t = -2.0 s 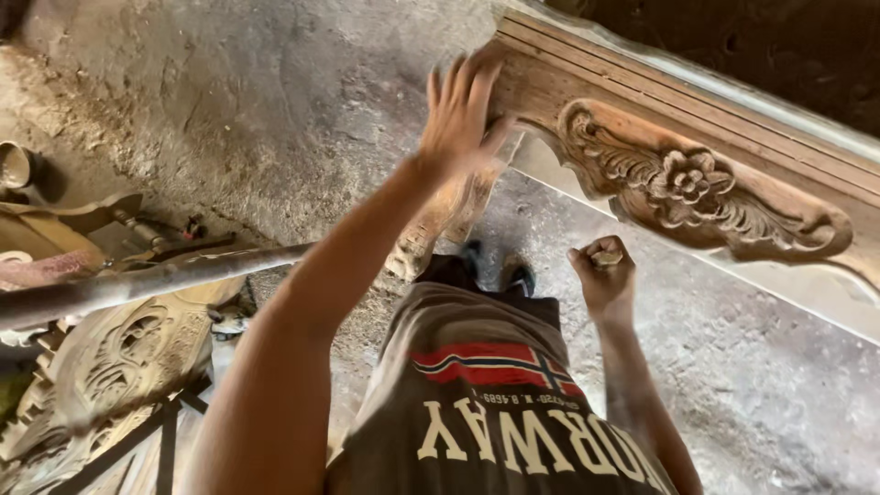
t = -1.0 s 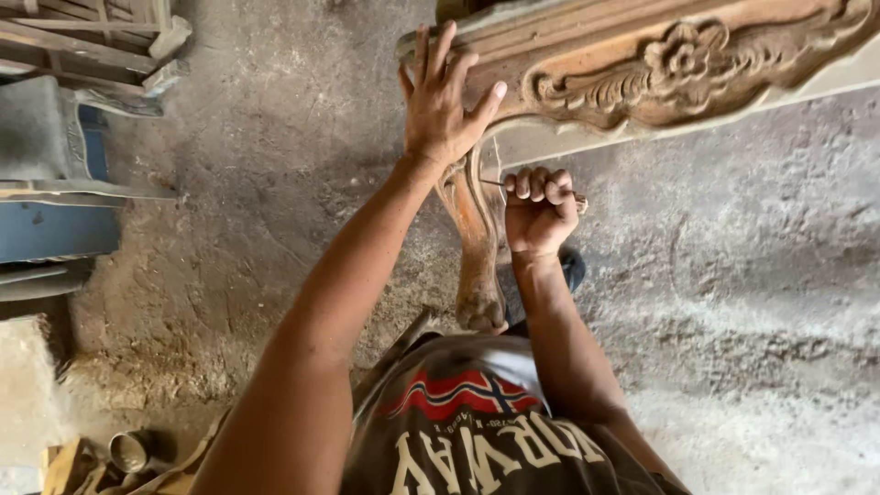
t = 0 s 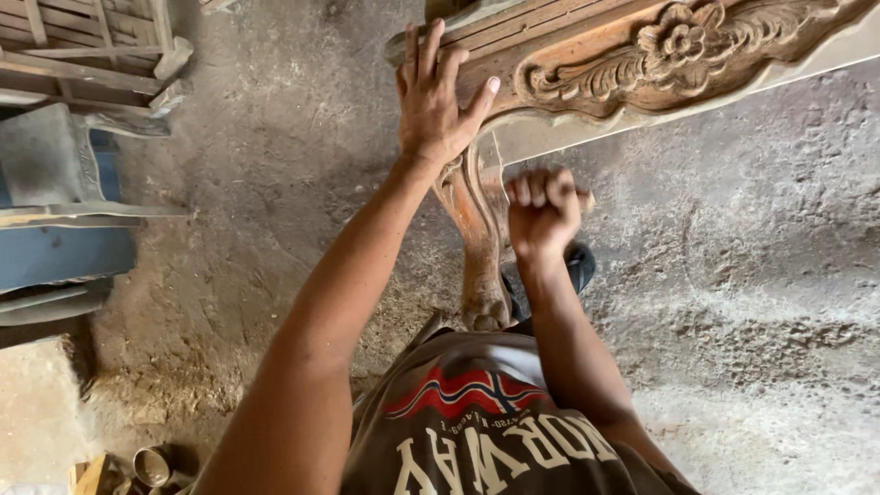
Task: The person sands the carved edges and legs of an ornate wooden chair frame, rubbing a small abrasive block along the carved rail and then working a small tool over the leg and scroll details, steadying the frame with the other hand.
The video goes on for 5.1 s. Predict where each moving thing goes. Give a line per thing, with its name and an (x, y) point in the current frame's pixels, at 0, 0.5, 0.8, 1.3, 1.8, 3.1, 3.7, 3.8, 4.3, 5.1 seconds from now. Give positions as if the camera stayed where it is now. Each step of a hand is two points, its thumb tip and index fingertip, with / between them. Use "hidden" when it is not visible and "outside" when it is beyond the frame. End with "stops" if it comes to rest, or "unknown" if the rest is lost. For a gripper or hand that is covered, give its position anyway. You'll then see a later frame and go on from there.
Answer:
small wooden-handled scraping knife: (547, 194) (595, 210) (571, 199) (638, 296) (586, 224) (468, 284) (475, 290) (476, 282) (523, 168) (518, 168)
left hand: (492, 82)/(462, 60) (500, 77)/(470, 48) (502, 71)/(472, 25) (449, 202)/(450, 146) (380, 160)/(377, 122) (369, 78)/(380, 48) (470, 52)/outside (539, 51)/outside (644, 53)/outside (624, 41)/outside
right hand: (558, 186)/(558, 202) (576, 209)/(588, 197) (554, 199)/(571, 176) (631, 275)/(644, 271) (569, 218)/(576, 217) (469, 255)/(497, 267) (484, 268)/(493, 283) (492, 263)/(495, 279) (542, 138)/(523, 148) (545, 138)/(524, 147)

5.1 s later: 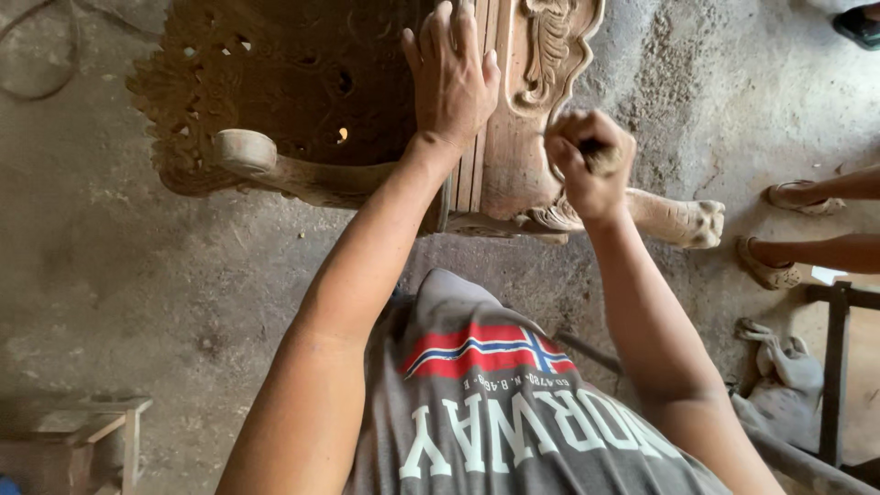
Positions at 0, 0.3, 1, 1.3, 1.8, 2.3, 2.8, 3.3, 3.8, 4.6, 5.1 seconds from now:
small wooden-handled scraping knife: (588, 151) (589, 137) (609, 114) (606, 89) (579, 62) (584, 41) (600, 38) (598, 59) (619, 149) (597, 170) (665, 266)
left hand: (491, 50)/outside (486, 46)/(460, 6) (467, 43)/(445, 8) (462, 44)/(445, 17) (466, 41)/(448, 18) (468, 40)/(444, 11) (466, 39)/(432, 8) (469, 43)/(432, 6) (474, 52)/(435, 14) (468, 44)/outside (395, 246)/(383, 256)
right hand: (573, 121)/(575, 139) (565, 112)/(574, 129) (573, 96)/(589, 112) (569, 66)/(586, 82) (549, 53)/(564, 65) (555, 56)/(574, 70) (561, 48)/(581, 57) (580, 39)/(589, 49) (579, 130)/(592, 144) (571, 164)/(584, 175) (634, 258)/(651, 252)

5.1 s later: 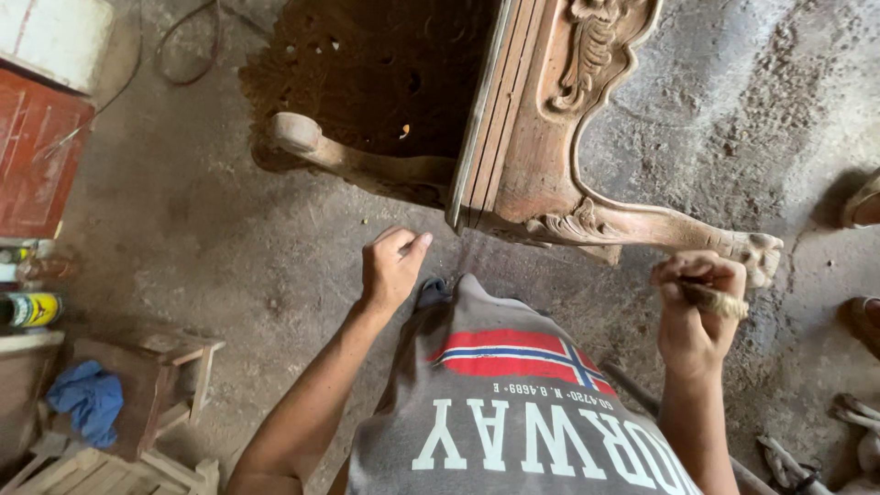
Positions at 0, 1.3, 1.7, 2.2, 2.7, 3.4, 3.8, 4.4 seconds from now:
small wooden-handled scraping knife: (703, 296) (626, 290) (608, 247) (693, 237) (604, 233) (578, 228) (641, 204) (615, 227)
left hand: (426, 234)/(414, 243) (469, 266)/(468, 232) (489, 217)/(494, 181) (557, 112)/(560, 54) (583, 113)/(574, 35) (584, 83)/(557, 23) (587, 79)/(554, 32) (590, 77)/(559, 18)
right hand: (668, 282)/(689, 277) (586, 272)/(608, 255) (590, 222)/(599, 218) (646, 222)/(662, 226) (630, 205)/(625, 208) (622, 199)/(611, 213) (603, 183)/(602, 192) (592, 202)/(600, 211)

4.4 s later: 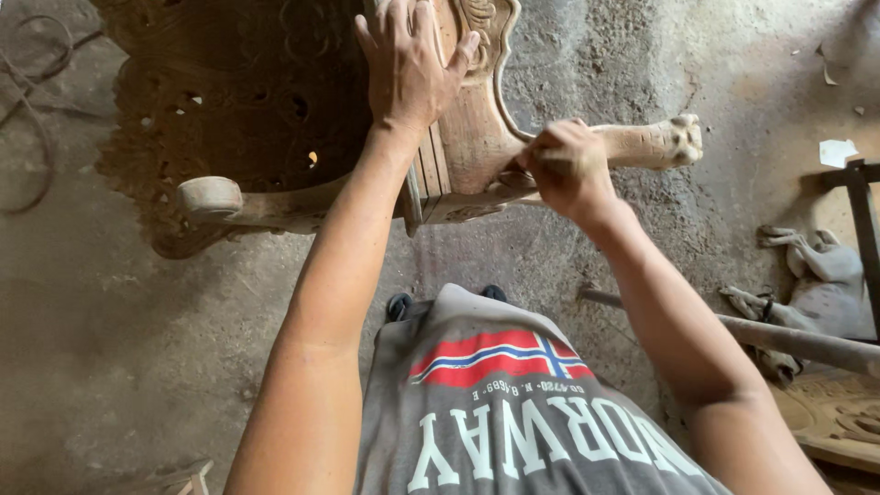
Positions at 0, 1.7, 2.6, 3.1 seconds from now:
small wooden-handled scraping knife: (553, 161) (524, 102) (489, 155) (515, 82)
right hand: (524, 148)/(535, 152) (498, 112)/(504, 133) (487, 130)/(492, 146) (479, 119)/(485, 132)

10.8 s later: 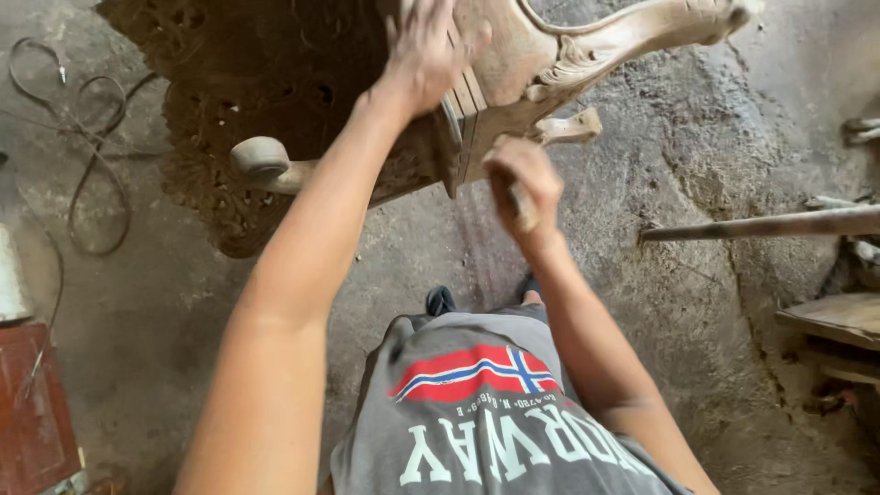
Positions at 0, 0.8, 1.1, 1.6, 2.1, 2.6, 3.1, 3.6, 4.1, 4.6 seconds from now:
small wooden-handled scraping knife: (516, 195) (407, 274) (399, 258) (423, 208) (379, 211) (400, 167) (428, 247) (479, 251) (458, 155) (463, 173)
left hand: (479, 36)/outside (408, 295)/(418, 306) (409, 273)/(397, 277) (343, 235)/(330, 225) (310, 160)/(301, 145) (302, 170)/(290, 145) (298, 209)/(291, 187) (386, 249)/(380, 221) (364, 75)/(351, 57) (366, 100)/(360, 77)
right hand: (498, 167)/(496, 163) (405, 295)/(383, 270) (413, 265)/(404, 237) (419, 230)/(424, 191) (382, 219)/(374, 174) (385, 199)/(388, 166) (417, 264)/(430, 229) (472, 265)/(476, 236) (458, 179)/(465, 151) (463, 185)/(469, 156)

